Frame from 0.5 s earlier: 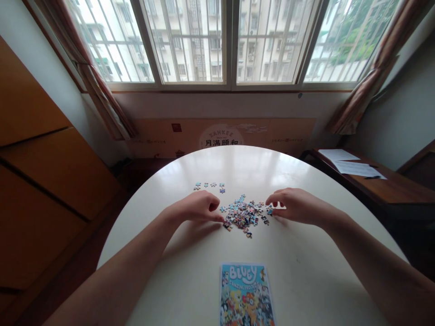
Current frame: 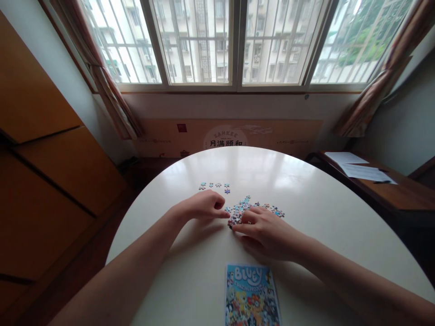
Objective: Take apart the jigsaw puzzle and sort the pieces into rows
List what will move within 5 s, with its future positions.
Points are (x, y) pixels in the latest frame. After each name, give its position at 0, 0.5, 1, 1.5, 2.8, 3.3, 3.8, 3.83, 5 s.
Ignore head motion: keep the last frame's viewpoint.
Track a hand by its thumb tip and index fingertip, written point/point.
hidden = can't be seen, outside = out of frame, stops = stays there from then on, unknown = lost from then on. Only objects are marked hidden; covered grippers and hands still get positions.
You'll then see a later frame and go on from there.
pink and purple puzzle piece: (230, 224) (223, 225) (223, 204) (227, 198) stops
left hand: (229, 218)/(213, 211) (224, 227)/(208, 214) (224, 203)/(211, 211) (227, 196)/(216, 206) (228, 216)/(230, 218) (234, 212)/(240, 214) (231, 214)/(240, 219) (231, 215)/(240, 220) (231, 214)/(245, 221)
right hand: (243, 239)/(236, 237) (242, 241)/(236, 234) (240, 243)/(239, 234) (246, 239)/(241, 231) (256, 219)/(253, 223) (257, 226)/(252, 228) (257, 230)/(245, 223) (256, 230)/(244, 223) (258, 231)/(247, 225)

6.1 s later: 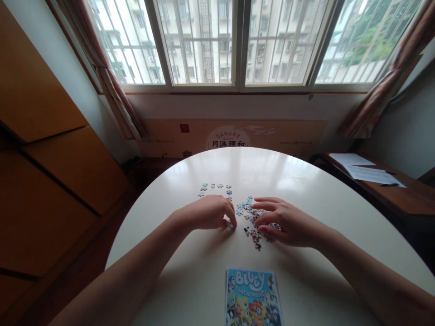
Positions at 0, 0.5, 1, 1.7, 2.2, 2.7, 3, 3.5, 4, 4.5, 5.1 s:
light blue puzzle piece: (231, 225) (226, 210) (229, 208) (230, 207) (231, 207) (231, 207) hidden hidden hidden hidden hidden
dark and orange puzzle piece: (247, 231) (247, 231) (247, 231) (248, 232) (229, 226) (228, 220) (228, 219) hidden hidden hidden hidden
left hand: (228, 224)/(238, 230) (226, 212)/(227, 213) (226, 210)/(231, 211) (239, 231)/(249, 234) (227, 227)/(223, 230) (225, 220)/(231, 221) (227, 220)/(230, 223) (234, 217)/(229, 219) (248, 236)/(256, 240) (245, 225)/(250, 228) (241, 202)/(244, 203)
right hand: (261, 230)/(256, 230) (262, 223)/(261, 227) (265, 218)/(262, 222) (263, 235)/(254, 238) (263, 239)/(258, 242) (261, 226)/(259, 230) (262, 225)/(261, 229) (268, 239)/(272, 249) (267, 244)/(263, 252) (267, 244)/(263, 254) (283, 200)/(275, 202)

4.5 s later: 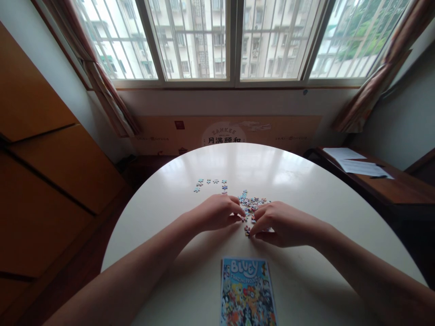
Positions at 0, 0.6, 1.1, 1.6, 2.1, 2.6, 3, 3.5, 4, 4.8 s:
left hand: (239, 219)/(244, 221) (235, 197)/(238, 198) (227, 197)/(238, 203) (226, 200)/(238, 197) (229, 201)/(238, 200) (228, 202)/(240, 199) (229, 204)/(242, 203) (234, 205)/(247, 202) (234, 206)/(247, 203) (238, 208)/(246, 204)
right hand: (259, 235)/(256, 244) (275, 193)/(267, 195) (257, 216)/(246, 214) (260, 210)/(252, 203) (259, 206)/(256, 207) (264, 202)/(258, 200) (261, 205)/(255, 203) (256, 199)/(249, 193) (251, 197)/(248, 193) (254, 191)/(250, 195)

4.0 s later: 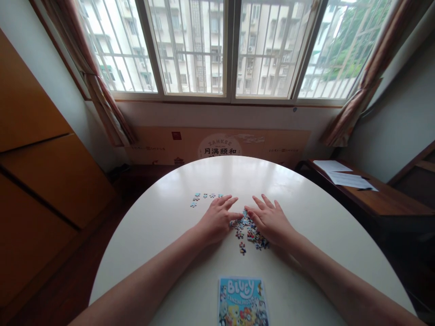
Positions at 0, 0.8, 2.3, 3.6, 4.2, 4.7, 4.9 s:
left hand: (231, 222)/(244, 219) (235, 224)/(243, 219) (240, 227)/(251, 217) (238, 222)/(242, 218) (229, 220)/(238, 221) (205, 199)/(210, 206) (204, 203)/(206, 211)
right hand: (248, 213)/(245, 208) (251, 206)/(246, 210) (265, 228)/(255, 226) (266, 223)/(254, 223) (258, 222)/(250, 221) (246, 222)/(245, 223) (249, 223)/(247, 223)

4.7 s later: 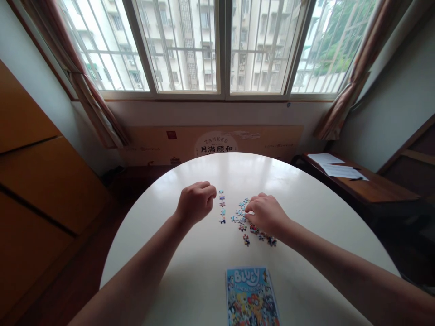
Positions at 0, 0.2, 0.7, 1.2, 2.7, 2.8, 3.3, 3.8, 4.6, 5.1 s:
blue-green puzzle piece: hidden (250, 213) (249, 213) (246, 211) (194, 211) stops
left hand: (207, 194)/(212, 201) (206, 198)/(208, 206) (208, 204)/(197, 211) (243, 213)/(247, 212) (193, 215)/(186, 214) (193, 215)/(186, 214) (190, 201)/(183, 205) (192, 211)/(181, 214) (189, 185)/(187, 194) (195, 193)/(194, 186)
right hand: (248, 214)/(246, 216) (251, 216)/(248, 216) (249, 214)/(249, 217) (247, 215)/(244, 215) (276, 208)/(274, 208) (275, 208)/(273, 208) (275, 207)/(273, 206) (275, 206)/(273, 205) (275, 202)/(273, 202) (275, 201)/(274, 201)

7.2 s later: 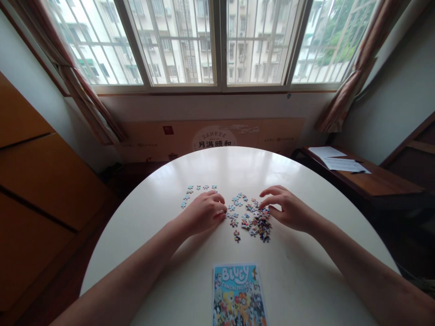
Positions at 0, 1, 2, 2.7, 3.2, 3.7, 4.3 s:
dark purple puzzle piece: hidden (268, 214) (254, 221) (191, 215) (182, 216) (183, 216) hidden
left hand: (225, 215)/(226, 218) (226, 215)/(226, 216) (254, 226)/(254, 225) (191, 215)/(194, 207) (180, 214)/(174, 211) (185, 218)/(171, 214) (201, 203)/(185, 213)
right hand: (270, 207)/(261, 212) (271, 218)/(264, 215) (255, 230)/(254, 229) (258, 215)/(254, 210) (266, 207)/(263, 205) (271, 217)/(266, 218) (275, 234)/(273, 232)

